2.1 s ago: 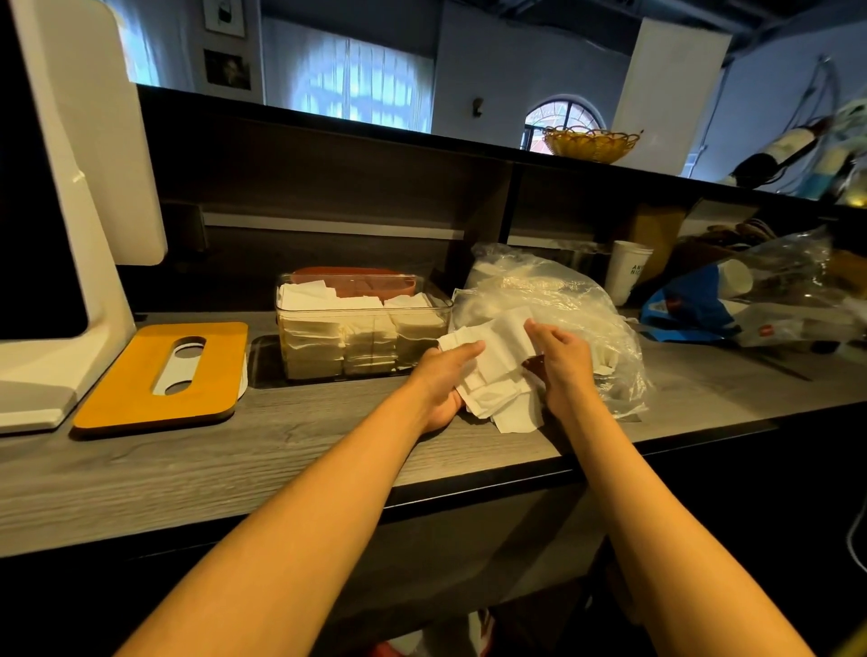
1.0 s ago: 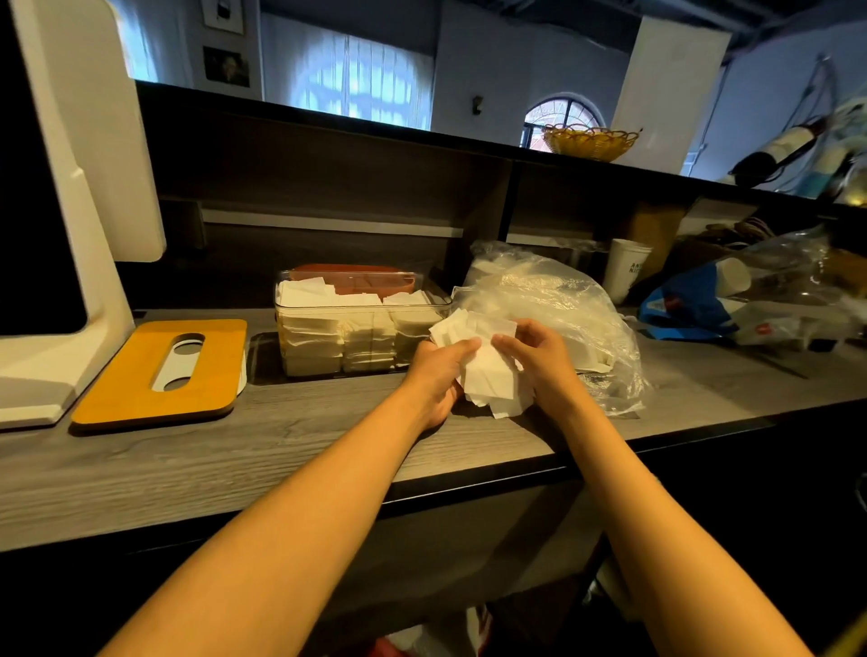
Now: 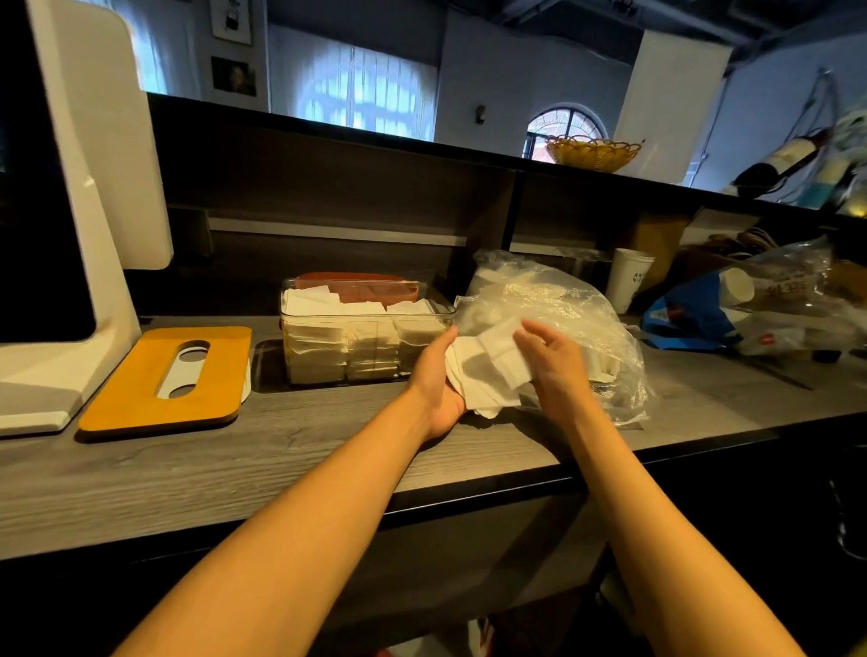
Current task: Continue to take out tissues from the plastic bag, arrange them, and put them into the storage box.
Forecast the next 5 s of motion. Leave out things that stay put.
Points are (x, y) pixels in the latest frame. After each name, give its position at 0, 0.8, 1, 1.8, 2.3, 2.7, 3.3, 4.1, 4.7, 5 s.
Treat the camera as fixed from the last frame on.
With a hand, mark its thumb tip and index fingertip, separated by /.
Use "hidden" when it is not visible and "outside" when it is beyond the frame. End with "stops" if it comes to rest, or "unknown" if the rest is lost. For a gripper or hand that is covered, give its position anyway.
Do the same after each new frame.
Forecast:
stack of white tissues: (488, 368) (487, 379) (490, 375) (486, 367) (494, 354) (508, 356) (491, 383) (481, 367) (488, 367) (490, 369)
left hand: (458, 335)/(488, 341) (478, 387)/(482, 353) (469, 363)/(477, 354) (481, 353)/(474, 338) (465, 332)/(477, 324) (474, 335)/(483, 323) (473, 357)/(486, 357) (468, 344)/(485, 345) (484, 339)/(500, 344) (487, 361)/(493, 351)
right hand: (516, 331)/(509, 322) (497, 347)/(492, 344) (546, 319)/(540, 313) (501, 343)/(496, 345) (562, 328)/(559, 333) (568, 329)/(563, 336) (517, 333)/(507, 333) (488, 350)/(487, 344) (514, 330)/(499, 338) (502, 341)/(501, 344)

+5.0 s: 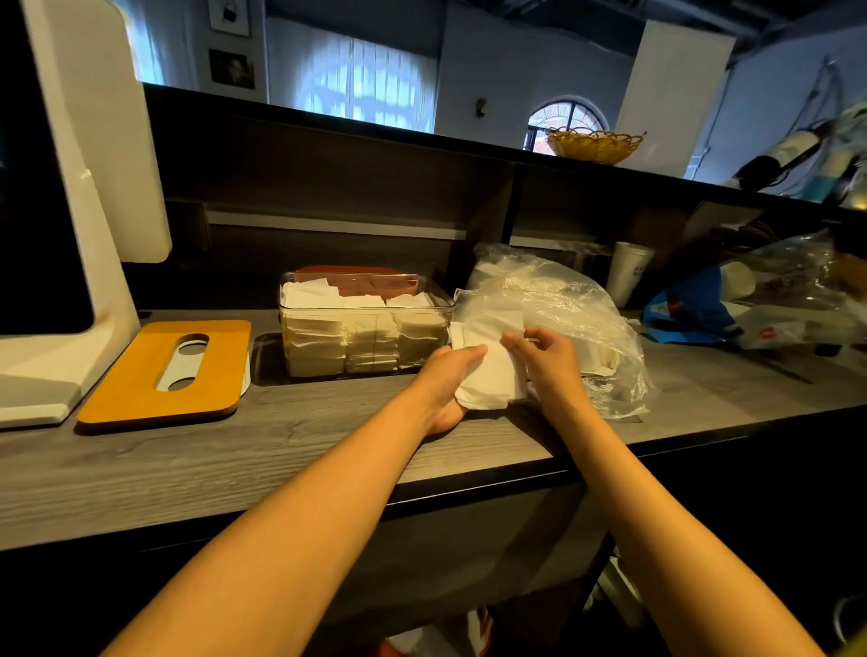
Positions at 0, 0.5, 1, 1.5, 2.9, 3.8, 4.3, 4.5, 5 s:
stack of white tissues: (489, 362) (489, 371) (472, 338) (422, 381) (418, 367) (417, 377) (406, 386) (414, 391) (402, 374)
left hand: (486, 354)/(493, 344) (491, 365)/(494, 344) (457, 331)/(445, 327) (403, 365)/(402, 348) (404, 344)/(407, 350) (442, 394)/(446, 375) (381, 330)/(441, 350) (428, 381)/(439, 367) (393, 354)/(384, 342)
right hand: (501, 334)/(501, 337) (492, 344)/(493, 339) (491, 352)/(492, 338) (436, 370)/(441, 357) (445, 353)/(449, 338) (434, 307)/(431, 325) (421, 329)/(413, 331) (429, 347)/(426, 326) (441, 368)/(437, 347)

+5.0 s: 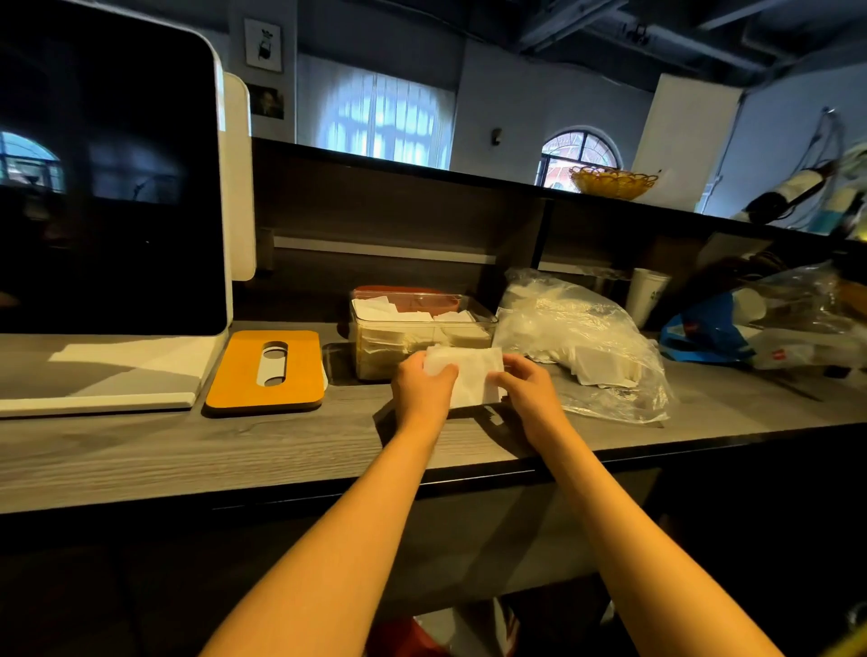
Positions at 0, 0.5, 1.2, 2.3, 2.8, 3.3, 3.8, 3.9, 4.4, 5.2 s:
stack of white tissues: (465, 375) (463, 391) (450, 382) (448, 284) (419, 307) (412, 309) (412, 309) (412, 309) hidden hidden
left hand: (450, 360)/(441, 351) (423, 349)/(434, 359) (415, 336)/(422, 362) (360, 300)/(345, 288) (364, 311)/(344, 300) (360, 311)/(343, 302) (360, 302)/(343, 292) (368, 304)/(358, 286) (499, 325)/(514, 326) (582, 295)/(571, 302)
right hand: (489, 374)/(485, 356) (479, 359)/(474, 364) (456, 383)/(441, 368) (455, 278)/(452, 270) (416, 306)/(422, 304) (419, 254)/(418, 281) (426, 251)/(410, 268) (440, 258)/(419, 271) (553, 329)/(528, 336) (612, 310)/(594, 326)

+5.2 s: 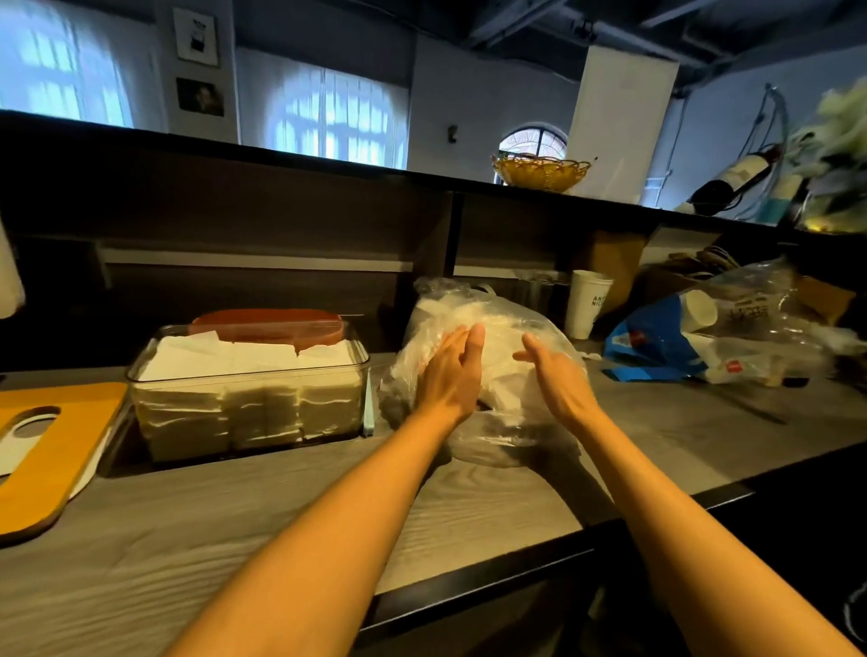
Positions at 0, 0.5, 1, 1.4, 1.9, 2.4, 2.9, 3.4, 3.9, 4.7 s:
loose bunch of white tissues: hidden hidden (487, 384) (480, 383) (461, 397) (405, 395) (381, 411) (387, 411) (371, 408) (386, 444)
clear plastic bag of tissues: (488, 367) (484, 363) (479, 360) (479, 365) (474, 372) (474, 386) stops
left hand: (479, 320)/(479, 324) (463, 344)/(460, 344) (453, 338)/(467, 340) (443, 336)/(467, 344) (429, 353)/(454, 363) (359, 358)/(408, 370) (402, 405)/(381, 406) (387, 408)/(385, 401) (372, 403)/(373, 394) (378, 396)/(402, 410)
right hand: (527, 333)/(511, 352) (504, 370)/(509, 369) (471, 399)/(484, 380) (463, 397)/(472, 381) (459, 398)/(473, 391) (410, 353)/(404, 374) (397, 386)/(390, 392) (440, 382)/(419, 395) (430, 402)/(417, 406) (405, 399)/(392, 405)

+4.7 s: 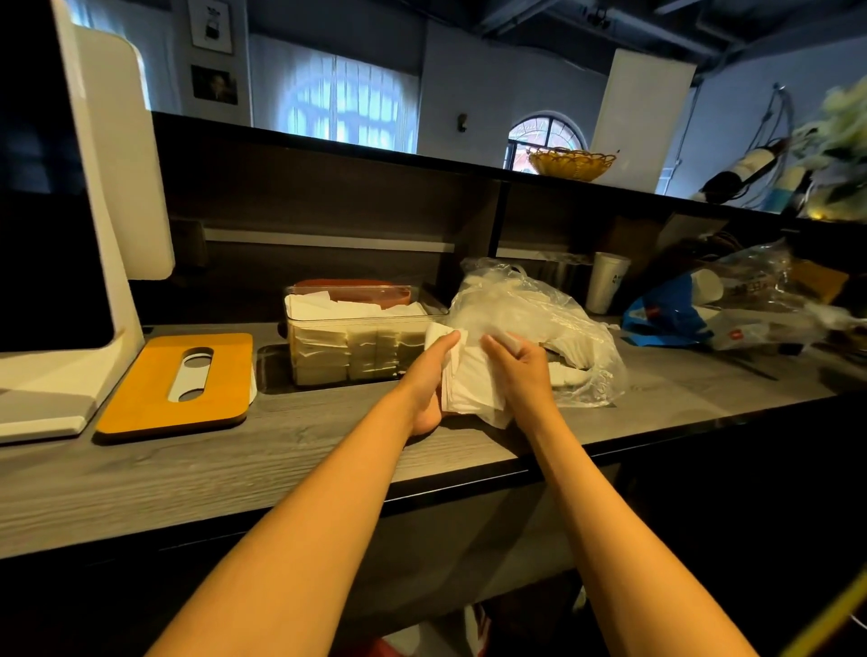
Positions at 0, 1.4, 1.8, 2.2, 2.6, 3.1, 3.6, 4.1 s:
loose bunch of white tissues: (470, 374) (487, 383) (485, 352) (475, 366) (482, 358) (477, 372) (478, 356) (478, 370)
left hand: (464, 338)/(479, 350) (489, 378)/(488, 358) (477, 368)/(467, 362) (444, 327)/(477, 343) (473, 365)/(473, 357) (468, 346)/(471, 352) (428, 326)/(469, 343) (472, 363)/(468, 352)
right hand: (486, 339)/(476, 344) (445, 319)/(456, 331) (512, 248)/(506, 252) (490, 305)/(485, 305) (509, 278)/(505, 278) (487, 332)/(480, 322) (502, 284)/(492, 285) (481, 327)/(488, 327)

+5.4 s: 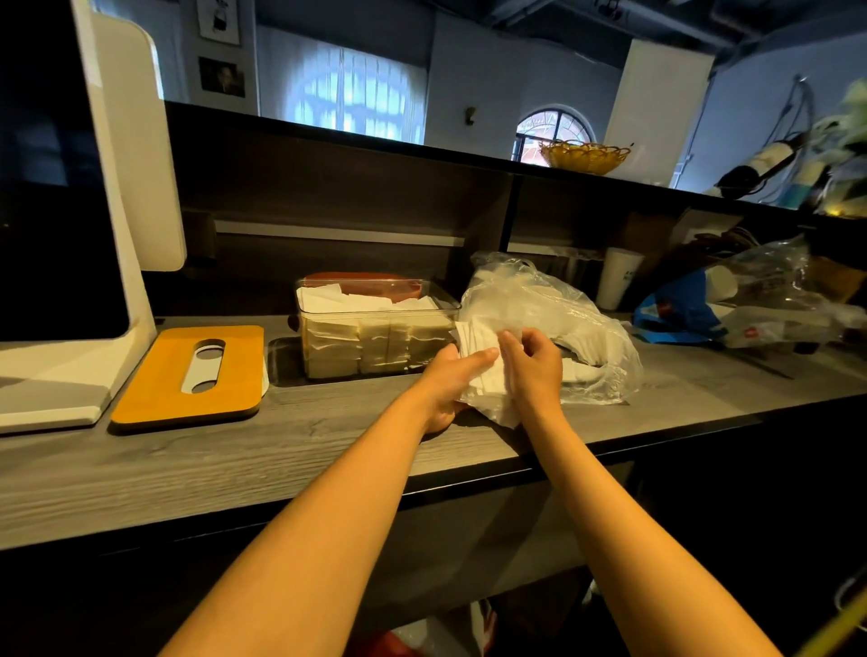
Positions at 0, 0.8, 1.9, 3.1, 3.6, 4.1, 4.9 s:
loose bunch of white tissues: (486, 373) (489, 372) (497, 365) (477, 363) (466, 351) (466, 349) (483, 350)
left hand: (492, 352)/(485, 346) (471, 326)/(498, 336) (475, 354)/(479, 347) (470, 347)/(470, 339) (461, 324)/(443, 320) (452, 314)/(476, 324) (478, 352)/(469, 338)
right hand: (504, 332)/(499, 340) (517, 324)/(508, 336) (575, 329)/(566, 338) (502, 330)/(492, 328) (474, 347)/(469, 340) (499, 326)/(487, 316) (510, 341)/(525, 335)

